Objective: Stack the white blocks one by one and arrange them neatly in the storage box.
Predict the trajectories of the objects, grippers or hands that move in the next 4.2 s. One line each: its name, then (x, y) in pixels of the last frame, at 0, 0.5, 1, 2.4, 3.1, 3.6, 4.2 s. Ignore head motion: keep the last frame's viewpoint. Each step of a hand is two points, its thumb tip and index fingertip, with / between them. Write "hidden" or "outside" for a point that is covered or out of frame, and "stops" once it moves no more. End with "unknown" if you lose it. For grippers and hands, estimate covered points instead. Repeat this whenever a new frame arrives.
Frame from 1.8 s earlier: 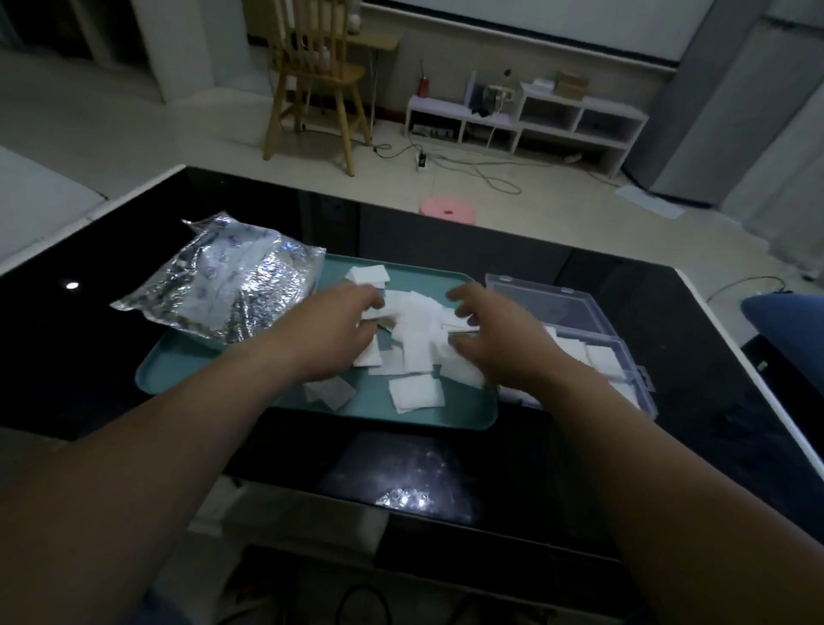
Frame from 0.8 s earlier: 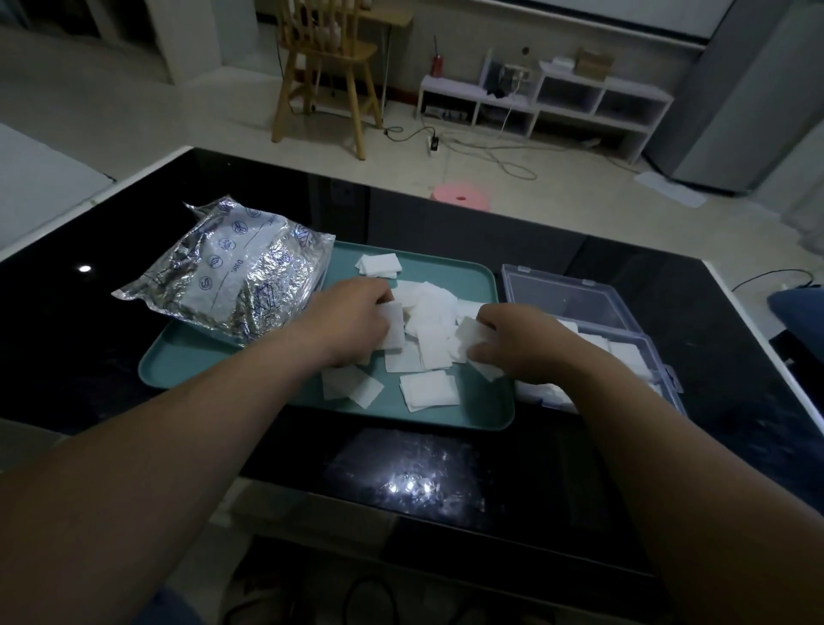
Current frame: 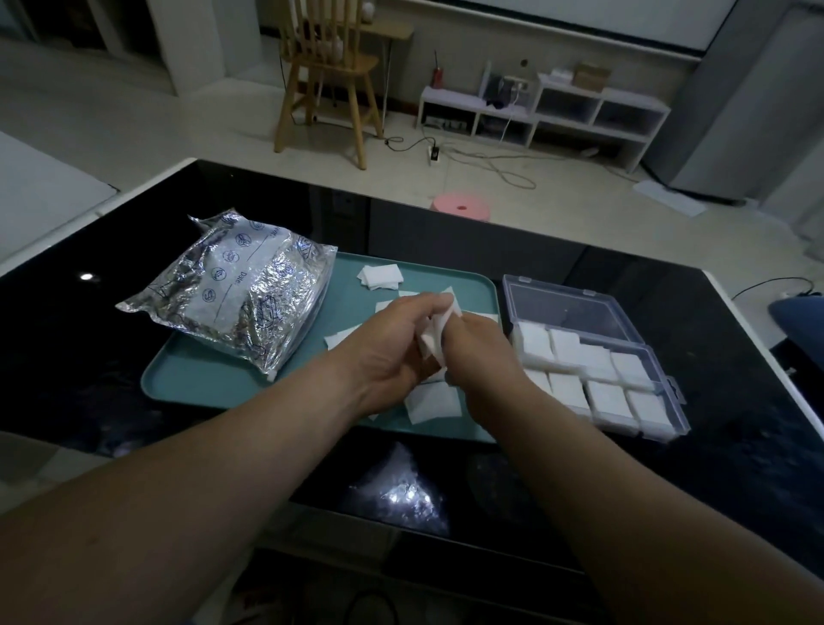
stack of white pads: (435, 330) (423, 320) (418, 311) (415, 308) (401, 316) (416, 335) (404, 326)
left hand: (451, 298)/(461, 309) (421, 317)/(424, 290) (411, 296)/(403, 288) (402, 291)/(417, 278) (416, 269)/(428, 278) (426, 275)/(452, 319) (406, 266)/(426, 296)
right hand: (445, 306)/(425, 327) (480, 297)/(461, 299) (424, 315)/(417, 364) (437, 320)/(425, 346) (421, 322)/(450, 334) (398, 366)/(438, 340) (408, 316)/(431, 309)

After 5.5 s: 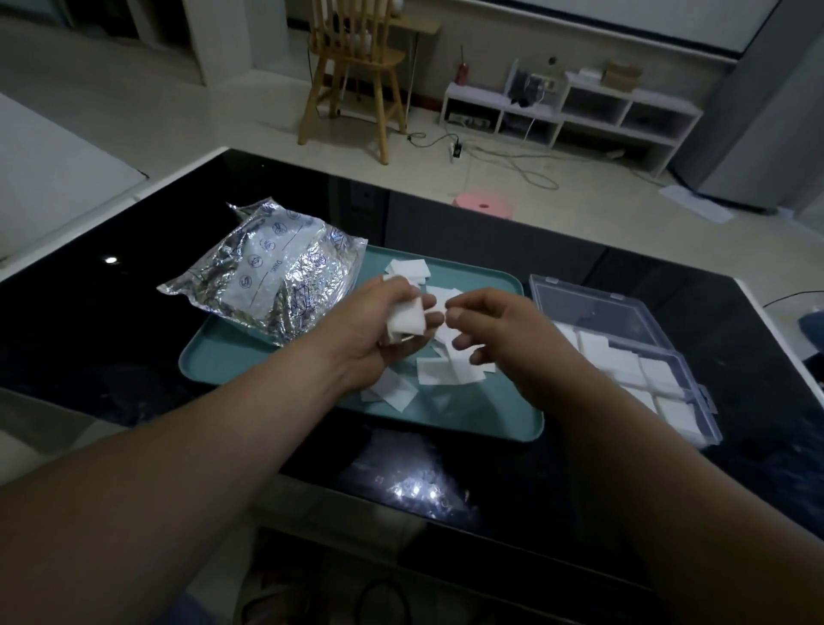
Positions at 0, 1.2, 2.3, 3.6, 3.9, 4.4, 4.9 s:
stack of white pads: (406, 317) (420, 297) (396, 320) (461, 343) (469, 341) (415, 323) (450, 367)
left hand: (420, 293)/(423, 286) (460, 290)/(452, 285) (429, 284)/(424, 290) (483, 274)/(522, 315) (478, 292)/(511, 311) (438, 297)/(434, 294) (466, 381)/(451, 364)
right hand: (446, 315)/(446, 313) (434, 325)/(442, 342) (454, 366)/(482, 358) (448, 385)/(477, 345) (462, 370)/(492, 338) (522, 325)/(515, 324) (482, 359)/(489, 358)

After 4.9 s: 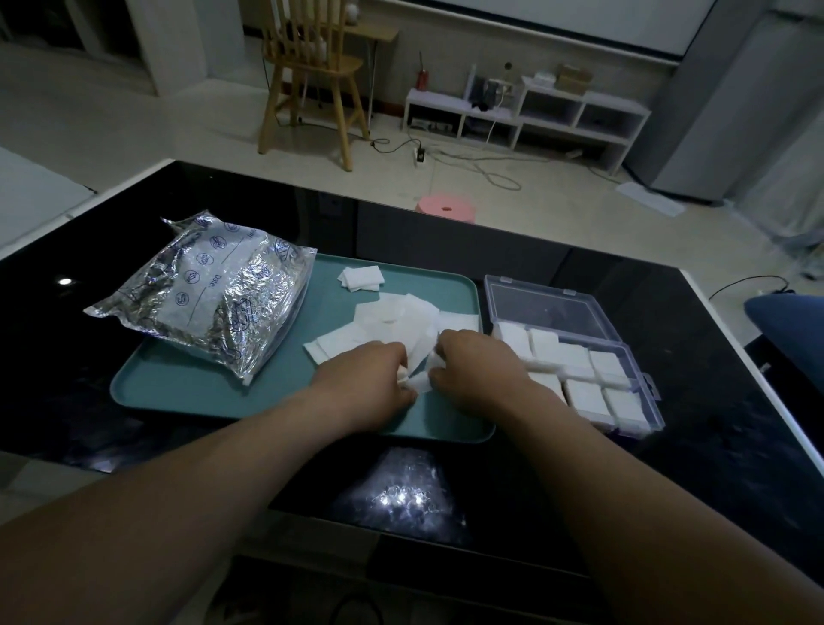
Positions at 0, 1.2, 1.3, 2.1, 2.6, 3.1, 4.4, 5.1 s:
stack of white pads: (402, 374) (490, 332) (485, 333) (503, 360) (552, 330) (672, 291) (561, 354) hidden
left hand: (417, 386)/(402, 370) (500, 288)/(509, 310) (491, 299)/(508, 313) (527, 286)/(542, 336) (550, 289)/(569, 303) (584, 328)/(580, 305) (555, 360)/(554, 347) (383, 324)/(390, 288)
right hand: (434, 363)/(442, 362) (506, 320)/(487, 337) (497, 328)/(477, 321) (492, 392)/(516, 355) (552, 324)/(567, 320) (683, 288)/(700, 287) (575, 316)/(564, 318) (417, 336)/(429, 297)

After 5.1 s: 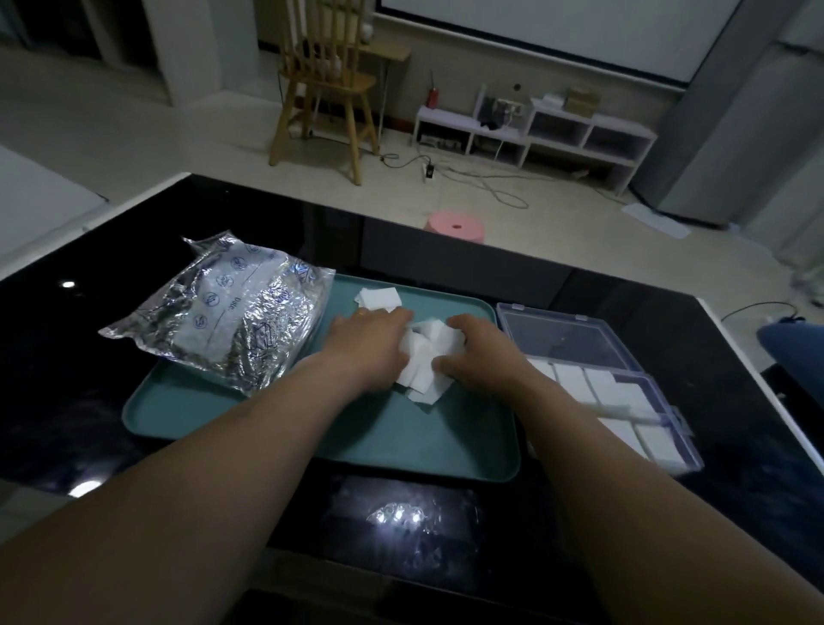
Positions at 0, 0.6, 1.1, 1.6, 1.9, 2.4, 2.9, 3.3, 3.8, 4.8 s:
stack of white pads: hidden (396, 302) (428, 324) (411, 349) (397, 318) (368, 328) (367, 333) (394, 350) (393, 330) (403, 337)
left hand: (403, 350)/(409, 312) (391, 328)/(397, 303) (412, 314)/(411, 321) (434, 320)/(449, 334) (399, 315)/(413, 298) (379, 313)/(396, 309) (387, 302)/(394, 302) (394, 361)/(401, 354) (407, 334)/(404, 338) (404, 339)/(417, 307)
right hand: (437, 363)/(448, 322) (473, 322)/(474, 327) (457, 316)/(454, 321) (431, 330)/(434, 315) (493, 342)/(485, 324) (487, 362)/(491, 360) (423, 310)/(408, 310) (436, 374)/(416, 349) (460, 343)/(466, 334) (481, 344)/(471, 345)

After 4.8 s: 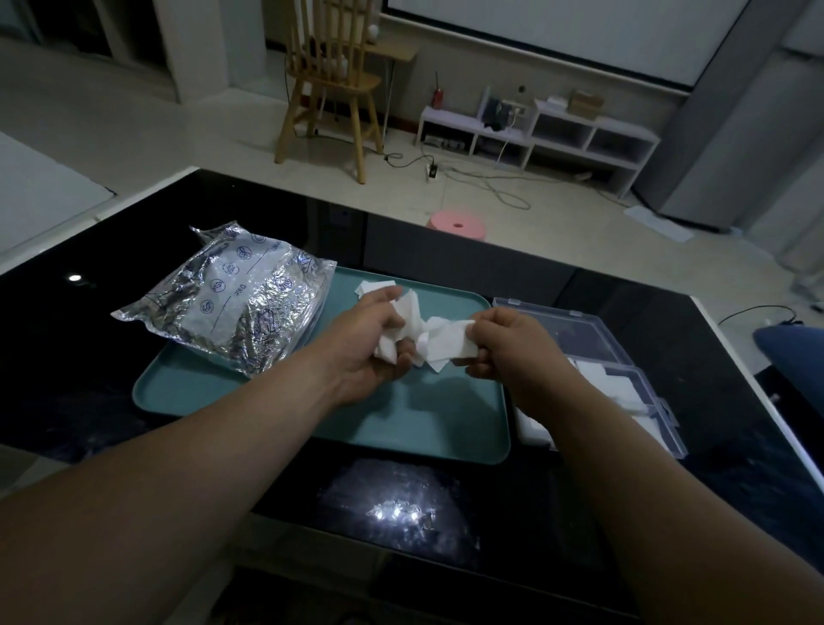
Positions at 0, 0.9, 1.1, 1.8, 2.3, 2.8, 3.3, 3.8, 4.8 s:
stack of white pads: (399, 325) (401, 342) (389, 338) (377, 296) (355, 308) (364, 323) (391, 342) (404, 324) (412, 321)
white square pad: hidden hidden hidden hidden hidden (432, 343) (462, 332) (438, 350) (460, 351)
left hand: (400, 327)/(413, 297) (399, 287)/(431, 307) (406, 289)/(410, 310) (401, 306)/(402, 299) (384, 275)/(378, 278) (385, 300)/(391, 300) (409, 321)/(417, 314) (438, 326)/(430, 323) (434, 332)/(436, 329)
right hand: (474, 333)/(464, 333) (415, 338)/(415, 343) (478, 294)/(472, 310) (432, 328)/(437, 341) (435, 299)/(420, 301) (443, 345)/(439, 331) (466, 348)/(473, 329) (446, 347)/(444, 342) (444, 373)/(464, 350)

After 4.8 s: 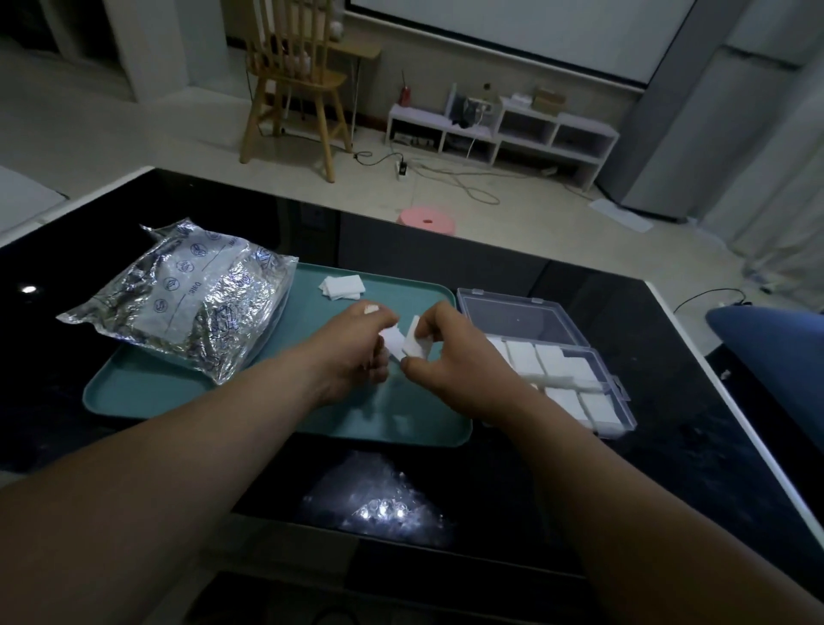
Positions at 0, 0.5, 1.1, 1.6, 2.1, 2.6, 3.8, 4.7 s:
stack of white pads: (372, 312) (411, 315) (471, 341) (510, 336) (545, 338) (643, 338) (586, 376) (562, 362)
white square pad: (416, 338) (424, 369) (434, 392) (434, 392) (434, 392) (434, 392) (434, 392) hidden
left hand: (394, 322)/(397, 319) (437, 274)/(442, 286) (495, 283)/(523, 326) (504, 322)/(529, 326) (539, 325)/(553, 313) (578, 345)/(578, 337) (583, 390)/(587, 370) (525, 333)/(533, 316)
right hand: (404, 361)/(423, 337) (408, 385)/(411, 348) (458, 371)/(485, 343) (521, 348)/(527, 349) (556, 337)/(570, 345) (657, 336)/(665, 330) (599, 359)/(597, 358) (582, 335)/(569, 335)

